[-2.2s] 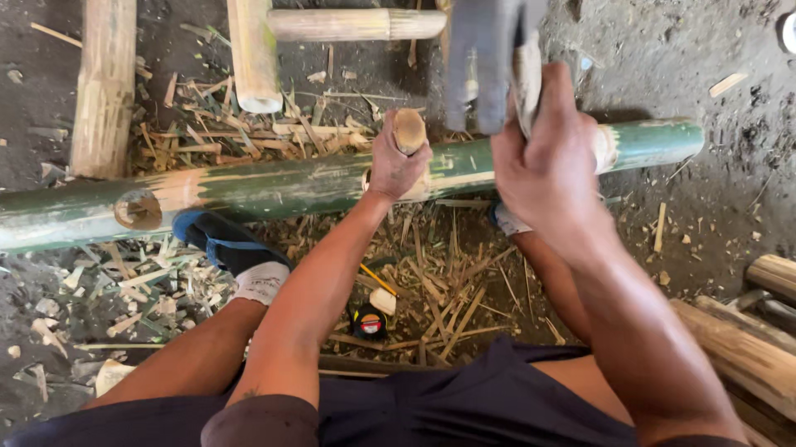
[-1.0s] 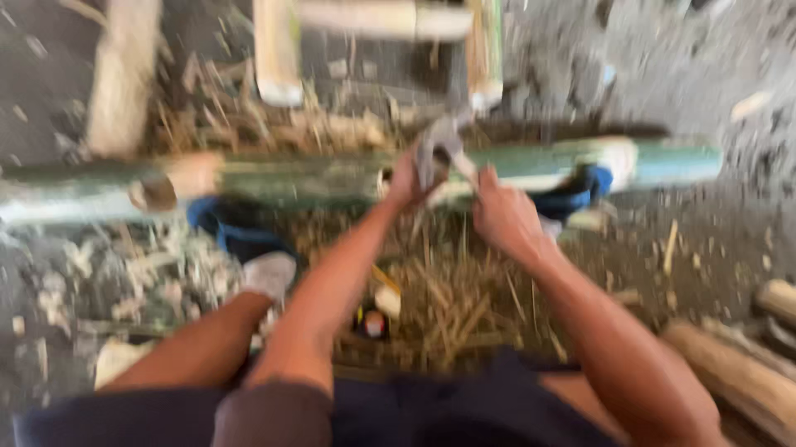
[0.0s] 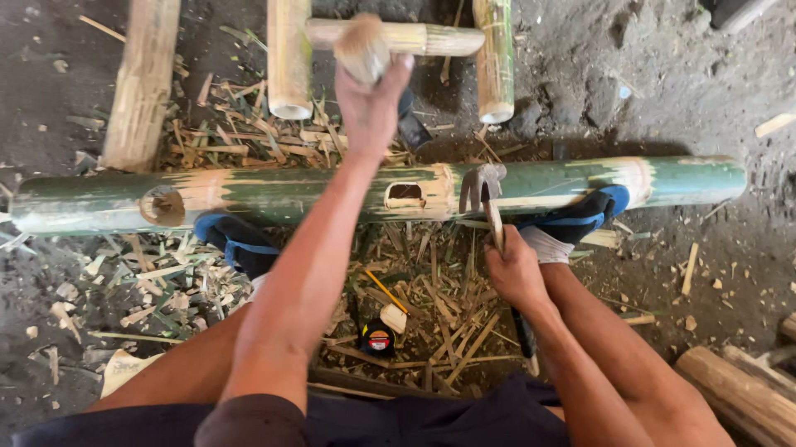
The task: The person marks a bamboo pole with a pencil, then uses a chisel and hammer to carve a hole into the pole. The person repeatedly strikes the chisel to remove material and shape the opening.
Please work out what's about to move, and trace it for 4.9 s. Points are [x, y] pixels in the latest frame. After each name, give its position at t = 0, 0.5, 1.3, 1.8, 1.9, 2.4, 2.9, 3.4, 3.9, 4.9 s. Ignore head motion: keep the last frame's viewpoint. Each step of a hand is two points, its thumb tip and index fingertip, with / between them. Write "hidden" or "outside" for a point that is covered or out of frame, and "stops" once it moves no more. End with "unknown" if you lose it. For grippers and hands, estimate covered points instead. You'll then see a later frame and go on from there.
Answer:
claw hammer: [494, 220] [495, 202] [512, 54] [600, 29] [610, 40] [457, 139] [491, 182] [495, 191] [457, 174] [462, 123]
wooden-handled chisel: [377, 72] [407, 117] [401, 122] [406, 118] [413, 120] [416, 140] [430, 146] [419, 133] [404, 151] [398, 161]
left hand: [414, 74]/[375, 47] [428, 121]/[423, 99] [419, 132]/[413, 108] [421, 131]/[417, 110] [425, 137]/[421, 113] [434, 158]/[425, 126] [444, 167]/[439, 139] [434, 148]/[425, 113] [439, 171]/[419, 131] [421, 173]/[407, 142]
right hand: [491, 245]/[496, 239] [490, 228]/[493, 225] [511, 99]/[511, 79] [538, 92]/[538, 60] [516, 103]/[521, 73] [478, 173]/[485, 150] [488, 209]/[492, 200] [488, 215]/[494, 207] [476, 210]/[482, 197] [495, 195]/[493, 175]

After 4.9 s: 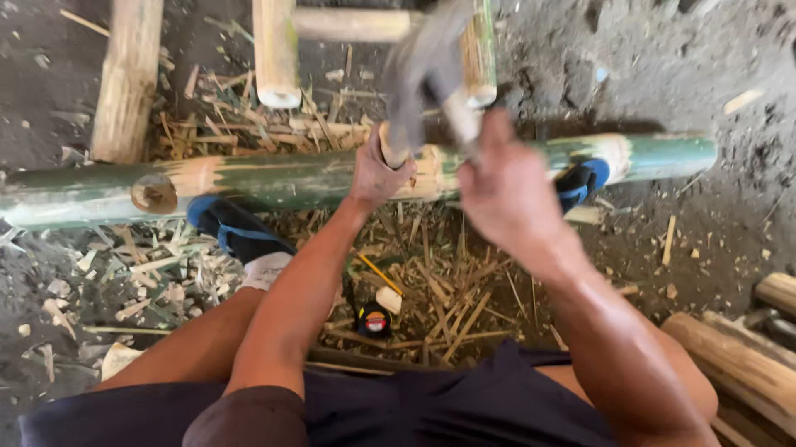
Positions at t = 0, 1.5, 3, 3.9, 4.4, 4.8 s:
claw hammer: [453, 106] [463, 182] [441, 113] [402, 117] [400, 110] [410, 180]
wooden-handled chisel: [392, 149] [344, 105] [366, 131] [379, 161] [378, 168] [373, 165]
left hand: [414, 161]/[400, 131] [379, 95]/[358, 84] [407, 143]/[384, 116] [406, 162]/[385, 136] [406, 173]/[382, 149] [402, 173]/[396, 157]
right hand: [485, 172]/[483, 154] [462, 208]/[466, 197] [462, 161]/[470, 142] [445, 173]/[450, 144] [440, 179]/[444, 158] [433, 211]/[440, 194]

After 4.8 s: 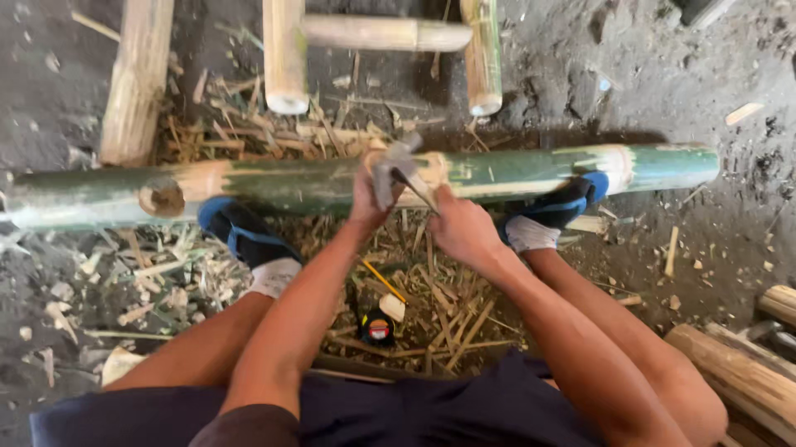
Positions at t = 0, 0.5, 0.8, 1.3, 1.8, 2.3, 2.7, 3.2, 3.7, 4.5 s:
claw hammer: [415, 186] [486, 197] [495, 194] [511, 185] [475, 157] [475, 151] [510, 155] [496, 193] [518, 182] [475, 160]
wooden-handled chisel: [378, 170] [424, 99] [426, 115] [436, 130] [436, 158] [438, 162] [447, 165] [435, 163] [434, 150] [432, 167]
left hand: [407, 179]/[401, 162] [446, 109]/[415, 72] [455, 119]/[436, 87] [453, 142]/[450, 113] [456, 162]/[458, 134] [458, 168]/[458, 147] [457, 187]/[459, 166] [450, 175]/[438, 138] [456, 161]/[451, 142] [455, 180]/[451, 165]
right hand: [438, 218]/[445, 201] [489, 222]/[493, 214] [495, 220]/[497, 214] [510, 211]/[512, 203] [500, 194]/[507, 177] [500, 175]/[510, 160] [510, 197]/[517, 179] [498, 222]/[511, 209] [514, 211]/[520, 203] [493, 198]/[501, 185]

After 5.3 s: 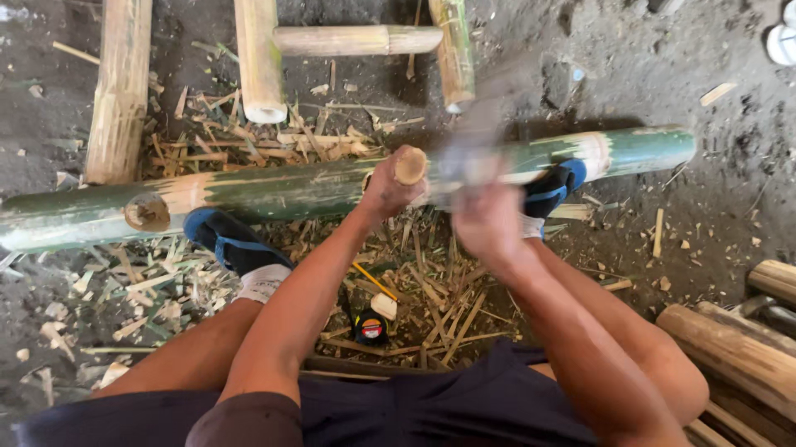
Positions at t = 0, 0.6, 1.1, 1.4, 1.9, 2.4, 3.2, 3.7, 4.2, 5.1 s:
claw hammer: [479, 155] [468, 195] [452, 189] [445, 173] [337, 143] [332, 141] [422, 136] [443, 196] [470, 193] [444, 171]
wooden-handled chisel: [408, 169] [413, 166] [343, 147] [334, 152] [334, 168] [338, 170] [387, 187] [394, 161] [407, 145] [396, 150]
left hand: [422, 185]/[420, 169] [429, 156]/[402, 132] [371, 138]/[350, 127] [358, 147]/[341, 138] [361, 161]/[338, 150] [368, 166]/[354, 159] [410, 191]/[399, 175] [415, 184]/[410, 160] [429, 153]/[422, 125] [422, 161]/[417, 140]
right hand: [460, 184]/[462, 171] [470, 218]/[477, 206] [457, 216]/[457, 206] [448, 200]/[452, 192] [380, 173]/[383, 152] [380, 174]/[381, 157] [456, 187]/[455, 174] [453, 228]/[459, 213] [471, 218]/[473, 213] [461, 207]/[472, 191]

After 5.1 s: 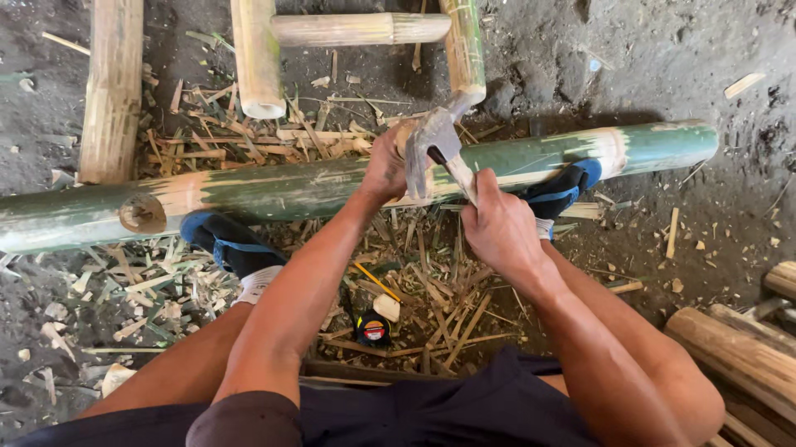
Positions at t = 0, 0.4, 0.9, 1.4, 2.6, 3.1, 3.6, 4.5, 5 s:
claw hammer: [455, 165] [449, 156] [448, 165] [430, 163] [425, 159] [419, 152] [420, 153] [437, 195] [450, 164]
wooden-handled chisel: [404, 142] [401, 155] [391, 140] [403, 158] [396, 161] [394, 158] [391, 189] [363, 158] [376, 141]
left hand: [431, 153]/[427, 131] [435, 163]/[431, 137] [425, 153]/[416, 127] [435, 169]/[429, 146] [419, 162]/[412, 141] [422, 164]/[414, 143] [388, 172]/[401, 167] [385, 158]/[367, 141] [401, 144]/[384, 126]
right hand: [472, 203]/[484, 187] [468, 200]/[477, 183] [466, 205]/[478, 187] [457, 202]/[466, 185] [457, 191]/[462, 179] [452, 187]/[461, 172] [451, 192]/[459, 179] [452, 225]/[459, 212] [457, 194]/[461, 172]

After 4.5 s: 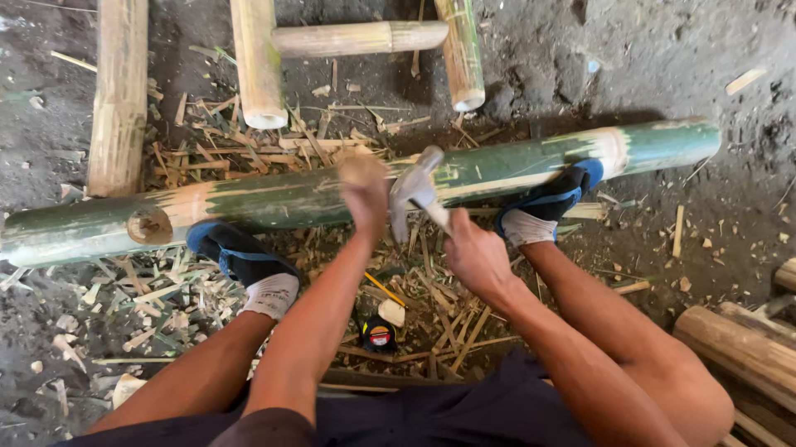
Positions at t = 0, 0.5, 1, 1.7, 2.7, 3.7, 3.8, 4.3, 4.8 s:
claw hammer: [435, 211] [447, 182] [425, 124] [380, 168] [425, 169] [428, 164] [400, 167] [400, 181] [432, 198]
wooden-handled chisel: [361, 175] [373, 158] [354, 150] [355, 179] [376, 197] [351, 167] stops
left hand: [383, 175]/[365, 157] [399, 161]/[381, 143] [389, 150]/[375, 137] [396, 182]/[388, 169] [408, 209]/[400, 184] [380, 163]/[370, 155] [391, 170]/[377, 154] [393, 179]/[387, 166] [370, 172]/[367, 164]
right hand: [451, 241]/[458, 228] [455, 211]/[459, 189] [443, 164]/[447, 151] [418, 196]/[423, 177] [442, 215]/[450, 198] [443, 198]/[450, 184] [433, 198]/[437, 183] [434, 211]/[437, 191] [451, 233]/[456, 210]

